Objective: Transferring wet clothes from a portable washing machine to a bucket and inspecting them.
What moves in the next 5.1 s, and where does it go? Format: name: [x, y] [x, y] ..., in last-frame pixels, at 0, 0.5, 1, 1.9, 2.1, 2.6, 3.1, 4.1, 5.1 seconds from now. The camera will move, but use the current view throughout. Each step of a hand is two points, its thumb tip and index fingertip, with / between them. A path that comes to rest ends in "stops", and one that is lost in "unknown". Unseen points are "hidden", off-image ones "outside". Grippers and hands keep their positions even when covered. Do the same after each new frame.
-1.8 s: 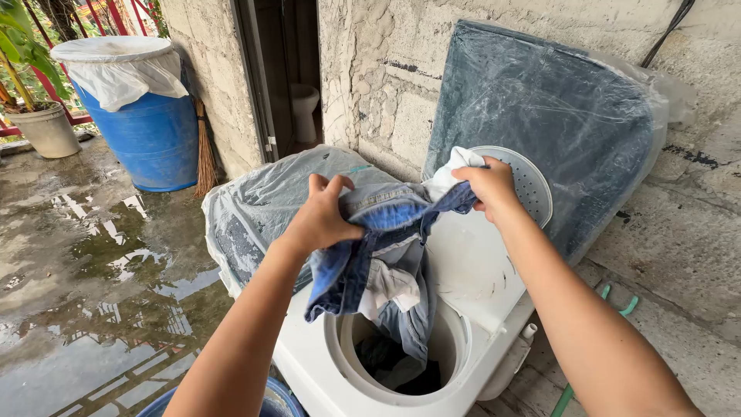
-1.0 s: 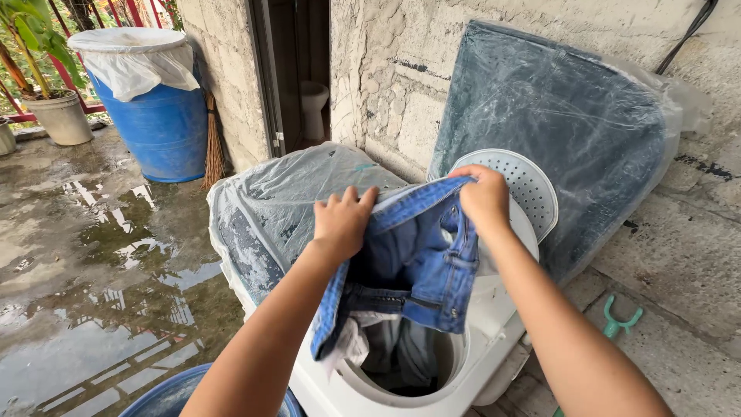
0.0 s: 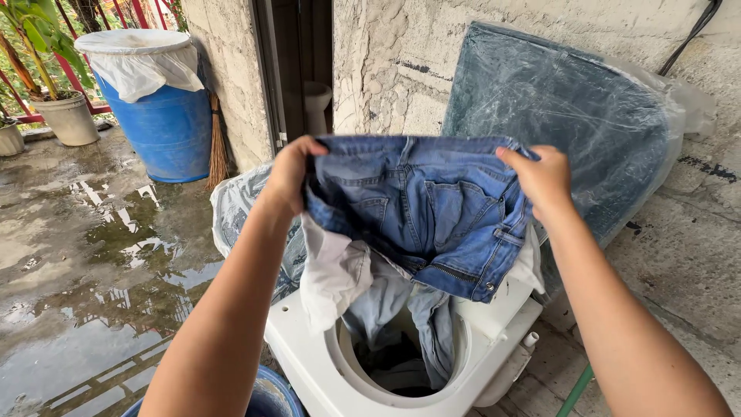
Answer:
blue denim jeans: [411, 232] [411, 249] [403, 258] [377, 279] [393, 291] [395, 302] [397, 298] [409, 292] [423, 291]
left hand: [332, 152]/[340, 157] [338, 155]/[341, 160] [326, 189]/[324, 196] [421, 272]/[427, 278] [420, 269]/[425, 275] [407, 285]/[411, 291] [406, 284]/[407, 289] [374, 239]/[380, 249] [417, 231]/[414, 237]
right hand: [498, 155]/[510, 162] [489, 176]/[498, 185] [475, 187]/[483, 192] [409, 220]/[417, 220] [402, 232]/[407, 231] [396, 237]/[402, 236] [433, 222]/[438, 225] [451, 235]/[462, 217] [382, 284]/[388, 291]

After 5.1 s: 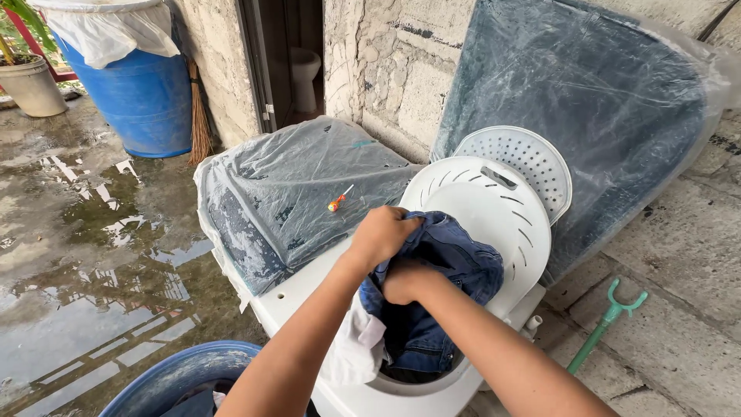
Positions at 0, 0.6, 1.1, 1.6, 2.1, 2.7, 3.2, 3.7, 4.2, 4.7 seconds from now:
blue denim jeans: [423, 284] [425, 279] [411, 272] [400, 287] [411, 267] [409, 275] [409, 274] [406, 290] [385, 283] [360, 265]
left hand: [417, 220]/[413, 226] [409, 213]/[401, 223] [366, 194]/[366, 197] [373, 198]/[346, 190] [387, 264]/[380, 253] [385, 246]/[385, 258] [366, 258]/[368, 255] [387, 223]/[396, 249] [321, 225]/[324, 225] [424, 270]/[396, 235]
right hand: [377, 275]/[384, 282] [392, 283]/[385, 275] [369, 314]/[382, 284] [410, 234]/[407, 245] [443, 207]/[432, 215] [433, 212]/[425, 220] [438, 214]/[429, 222] [366, 278]/[369, 252] [435, 304]/[445, 261] [430, 213]/[437, 202]

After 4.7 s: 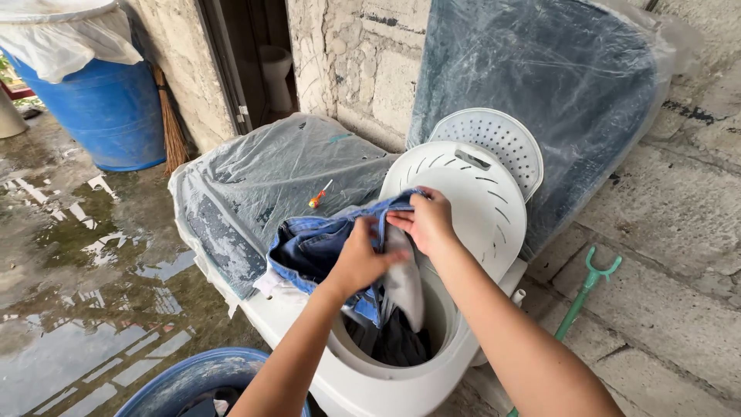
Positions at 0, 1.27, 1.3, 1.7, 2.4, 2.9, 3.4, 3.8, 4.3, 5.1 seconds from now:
blue denim jeans: [345, 257] [389, 197] [389, 184] [393, 156] [403, 199] [375, 194] [260, 252] [196, 342] outside [259, 401]
left hand: [407, 256]/[378, 224] [407, 26]/[414, 39] outside/[426, 7] outside [351, 268]/[294, 190] [384, 210]/[344, 187] [245, 237]/[252, 226] outside/[102, 365] outside outside
right hand: [410, 199]/[417, 188] [377, 310]/[388, 243] [373, 311]/[384, 248] [370, 247]/[383, 240] [432, 140]/[442, 103] [374, 156]/[377, 116] [287, 298]/[296, 240] [173, 373]/[180, 309] outside/[183, 379] [242, 380]/[248, 362]

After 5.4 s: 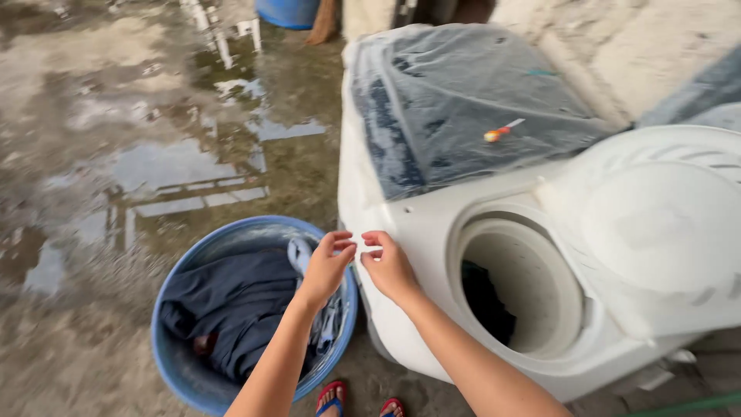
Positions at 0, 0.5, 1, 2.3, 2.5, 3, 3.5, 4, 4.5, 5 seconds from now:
navy polo shirt: hidden [490, 312] [490, 312] [622, 243] [703, 231] [683, 282] [682, 188] [696, 203] [581, 158] [522, 138]
left hand: [355, 247]/[351, 235] [530, 254]/[530, 239] [505, 259]/[500, 249] [652, 200]/[618, 191] outside/[693, 134] outside [693, 91]/[687, 96] outside outside/[642, 4] outside
right hand: [365, 255]/[364, 237] [544, 267]/[542, 255] [516, 282]/[517, 277] outside outside outside outside [714, 178]/outside [706, 71]/[712, 70] outside

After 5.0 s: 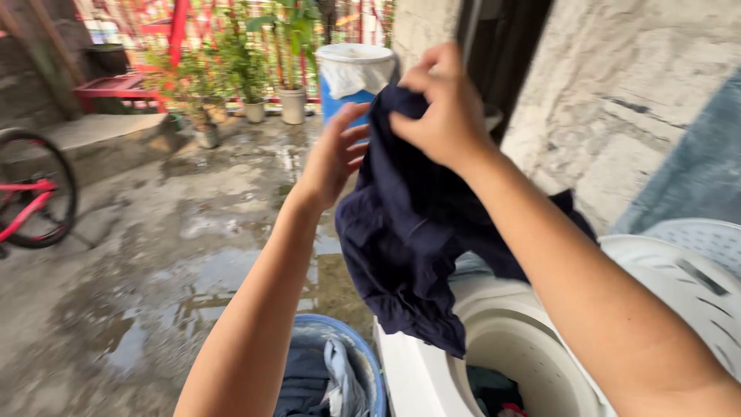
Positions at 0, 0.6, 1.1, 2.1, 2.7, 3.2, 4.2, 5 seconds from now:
navy polo shirt: [417, 220] [239, 287] [251, 296] [266, 300] [212, 165] [247, 252] [206, 134] [237, 269]
left hand: [352, 111]/[375, 110] [228, 166]/[215, 170] [157, 268]/[145, 245] [150, 251]/[154, 248] [159, 255]/[158, 253] [106, 188]/[105, 185] [120, 195]/[119, 186] [85, 199]/[83, 190]
right hand: [392, 112]/[400, 96] [302, 289]/[303, 273] [329, 226]/[324, 220] [324, 232]/[321, 222] [317, 231]/[306, 226] [323, 144]/[316, 132] [314, 177]/[314, 140] [314, 163]/[324, 167]

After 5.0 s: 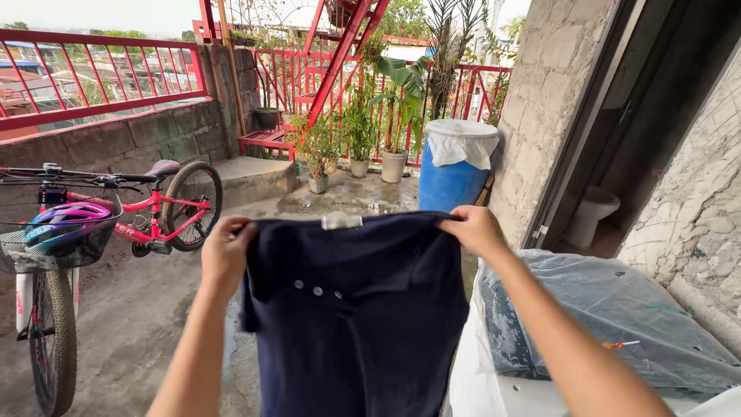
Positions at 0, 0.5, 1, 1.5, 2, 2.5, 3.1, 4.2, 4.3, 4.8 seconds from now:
navy polo shirt: [353, 313] [350, 310] [360, 307] [357, 313] [360, 341] [376, 318] [374, 323] [345, 306] [357, 331] [359, 311]
left hand: [252, 227]/[251, 219] [270, 228]/[265, 227] [283, 226]/[278, 227] [287, 221]/[282, 223] [302, 225]/[297, 226] [304, 218]/[298, 219] [322, 252]/[313, 268] [299, 228]/[248, 228] [314, 250]/[291, 238] [366, 348]/[348, 299]
right hand: [438, 227]/[445, 231] [435, 248]/[432, 251] [414, 259]/[427, 260] [439, 248]/[440, 251] [426, 293]/[415, 286] [452, 250]/[454, 250] [441, 259]/[444, 264] [357, 324]/[358, 296] [347, 309]/[346, 288] [355, 281]/[356, 268]

